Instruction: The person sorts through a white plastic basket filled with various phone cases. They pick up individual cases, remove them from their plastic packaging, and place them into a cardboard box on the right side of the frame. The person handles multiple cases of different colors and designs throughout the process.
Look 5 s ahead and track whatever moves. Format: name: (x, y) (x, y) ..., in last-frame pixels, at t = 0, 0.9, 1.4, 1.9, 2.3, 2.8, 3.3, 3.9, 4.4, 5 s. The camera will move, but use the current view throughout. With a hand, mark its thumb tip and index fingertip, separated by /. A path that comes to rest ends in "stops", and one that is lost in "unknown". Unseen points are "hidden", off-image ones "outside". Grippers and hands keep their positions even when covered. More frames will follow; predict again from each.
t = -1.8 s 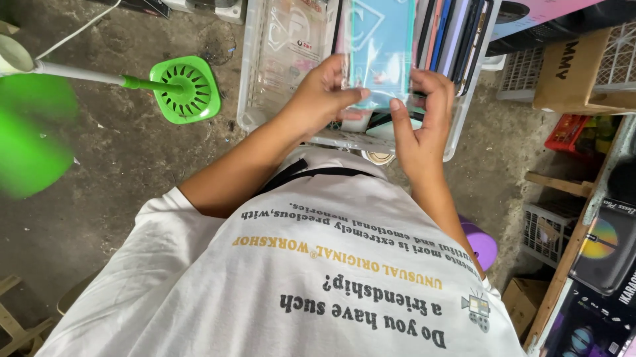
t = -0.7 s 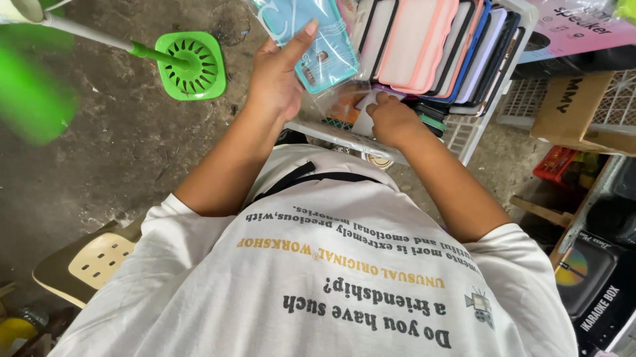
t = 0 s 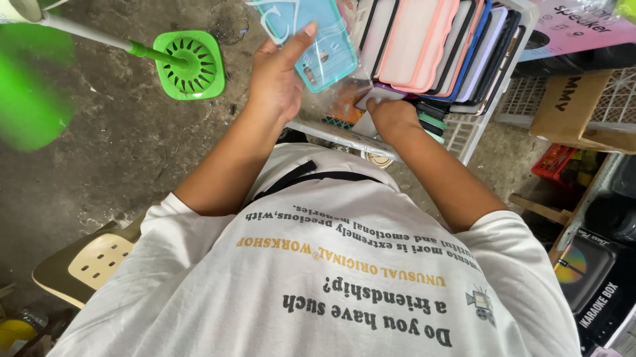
turquoise phone case: (310, 38) (371, 33) (398, 38) (391, 54) (381, 62) (366, 54) (362, 64) (364, 43) (401, 72) (422, 70)
clear plastic sleeve with white logo: (308, 42) (351, 24) (388, 31) (383, 53) (364, 46) (313, 8) (284, 5) outside (311, 10) (311, 21)
white foam insert: (370, 111) (412, 70) (424, 69) (420, 71) (409, 72) (397, 58) (420, 68) (433, 82) (408, 79) (426, 73)
left hand: (308, 30)/(311, 20) (367, 40)/(374, 31) (398, 60)/(402, 32) (381, 30)/(393, 1) (340, 4)/(380, 4) (341, 23)/(369, 2) (329, 23)/(339, 1) (325, 17)/outside (363, 43)/(356, 2) (366, 53)/(354, 15)
right hand: (384, 120)/(377, 107) (426, 109)/(419, 89) (434, 110)/(417, 79) (430, 112)/(414, 85) (427, 110)/(412, 78) (414, 103)/(414, 92) (416, 111)/(419, 96) (462, 111)/(470, 92) (435, 103)/(459, 93) (440, 104)/(433, 99)

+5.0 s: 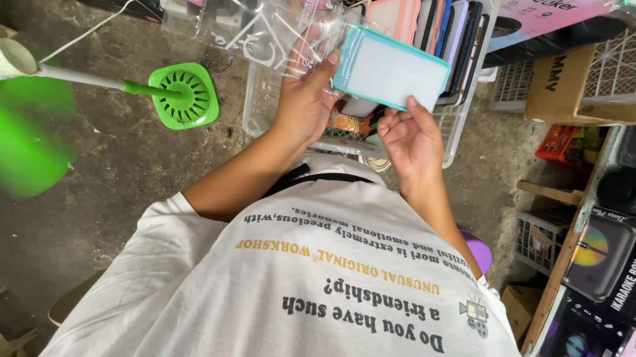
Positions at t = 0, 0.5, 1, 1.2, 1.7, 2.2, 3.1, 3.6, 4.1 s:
turquoise phone case: (391, 69) (442, 103) (377, 114) (374, 117) (355, 78) (354, 65) (368, 56) (366, 49) (393, 32)
clear plastic sleeve with white logo: (278, 38) (313, 40) (314, 31) (315, 38) (296, 23) (342, 44) (366, 54) (363, 51) (393, 32)
white foam insert: (395, 71) (440, 105) (377, 113) (373, 117) (357, 82) (357, 70) (367, 58) (368, 54) hidden
left hand: (333, 60)/(319, 26) (314, 41)/(335, 17) (343, 61)/(362, 43) (350, 74)/(363, 65) (322, 39)/(329, 25) (357, 65)/(373, 59) (366, 120)/(379, 110) (371, 103)/(381, 91) (384, 76)/(405, 74)
right hand: (414, 100)/(408, 96) (462, 82)/(482, 61) (377, 92)/(413, 51) (370, 98)/(415, 33) (392, 128)/(404, 79) (378, 128)/(410, 75) (394, 111)/(399, 106) (395, 106)/(413, 90) (433, 86)/(444, 73)

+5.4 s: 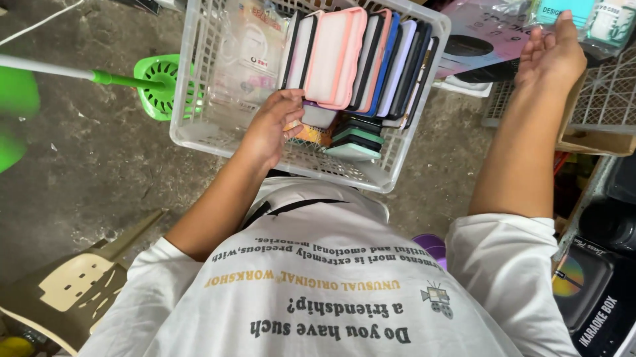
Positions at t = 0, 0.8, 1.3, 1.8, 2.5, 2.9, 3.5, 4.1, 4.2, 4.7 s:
turquoise phone case: (562, 12) (552, 22) (542, 32) stops
clear plastic sleeve with white logo: (560, 14) (551, 24) (542, 35) stops
purple phone case: (318, 115) (318, 115) (318, 115) (314, 123) (308, 134) (351, 108) (346, 113) (334, 114) (330, 117) (313, 113)
clear plastic sleeve marked 2 in 1: (253, 50) (253, 50) (253, 50) (253, 50) (253, 50) (253, 50) (252, 52) (253, 67) (252, 66) (258, 51)
left hand: (294, 101)/(301, 94) (312, 143)/(316, 121) (313, 150)/(314, 125) (312, 154)/(309, 138) (285, 134)/(290, 122) (273, 101)/(259, 54) (260, 96)/(259, 64) (236, 35)/(230, 37) (219, 31)/(223, 25) (261, 56)/(282, 46)
right hand: (573, 13)/(556, 20) (326, 145)/(331, 137) (321, 152)/(331, 127) (317, 150)/(321, 132) (310, 148)/(320, 126) (351, 124)/(353, 122) (350, 135)/(352, 122) (344, 133)/(345, 119) (342, 134)/(343, 119) (326, 134)/(334, 112)

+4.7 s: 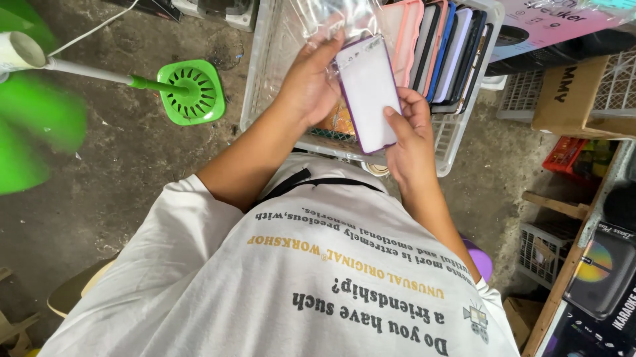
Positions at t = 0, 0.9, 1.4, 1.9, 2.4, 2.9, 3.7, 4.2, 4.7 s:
purple phone case: (370, 94) (374, 69) (391, 49) (381, 46) (393, 59) (395, 63) outside outside outside
clear plastic sleeve marked 2 in 1: (340, 28) (374, 62) (389, 58) (381, 56) (393, 59) (395, 63) outside outside outside
left hand: (339, 34)/(356, 25) (367, 67)/(383, 56) (378, 99)/(390, 77) (367, 98)/(385, 67) (369, 111)/(387, 92) (375, 92)/(384, 88) outside (321, 25)/(315, 3) (310, 30)/(299, 9)
right hand: (388, 112)/(394, 91) (375, 136)/(418, 81) (396, 112)/(414, 82) (377, 148)/(398, 96) (390, 113)/(394, 108) (398, 103)/(409, 101) outside outside outside

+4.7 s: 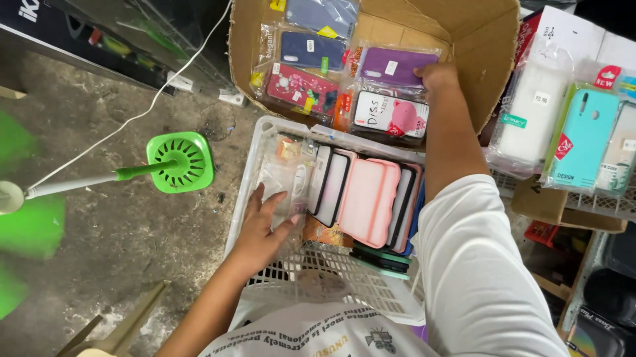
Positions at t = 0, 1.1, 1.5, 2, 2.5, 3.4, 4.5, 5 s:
purple phone case: (397, 67) (407, 94) stops
clear plastic sleeve marked 2 in 1: (394, 66) (407, 95) stops
mint green phone case: (380, 268) (380, 268) (380, 268) (385, 265) (379, 266) (378, 242) (369, 234) (358, 235)
clear plastic sleeve with black and yellow labels: (283, 174) (283, 174) (283, 174) (297, 164) (304, 172) (308, 201) (343, 201) (358, 231)
left hand: (294, 220)/(284, 193) (278, 232)/(277, 205) (306, 244)/(293, 227) (308, 219)/(293, 205) (293, 216)/(287, 212) (274, 249)/(282, 244) (331, 273)/(335, 253) (350, 297)/(355, 277)

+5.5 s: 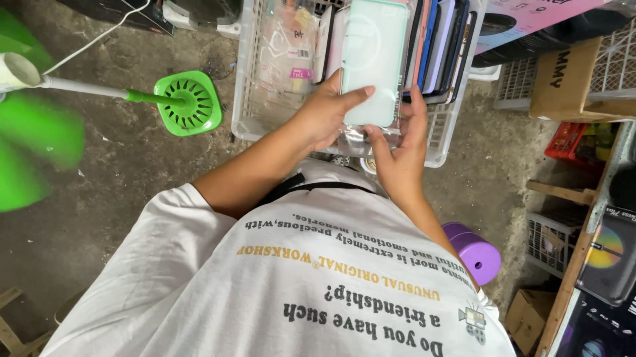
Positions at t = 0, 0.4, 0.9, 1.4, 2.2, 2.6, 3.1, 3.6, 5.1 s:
mint green phone case: (375, 62) (366, 54) (372, 69) (371, 54) outside outside outside outside hidden
clear plastic sleeve with black and yellow labels: (375, 67) (366, 66) (372, 67) (369, 54) outside outside outside outside hidden
left hand: (368, 87)/(372, 71) (356, 104)/(365, 53) (375, 111)/(377, 83) (365, 92)/(372, 80) (490, 39)/(498, 0) outside outside outside (276, 69)/(264, 40)
right hand: (367, 128)/(411, 91) (375, 148)/(392, 108) (395, 109)/(403, 109) (375, 123)/(378, 104) (540, 52)/(574, 19) (612, 2)/outside outside outside (385, 126)/(382, 125)

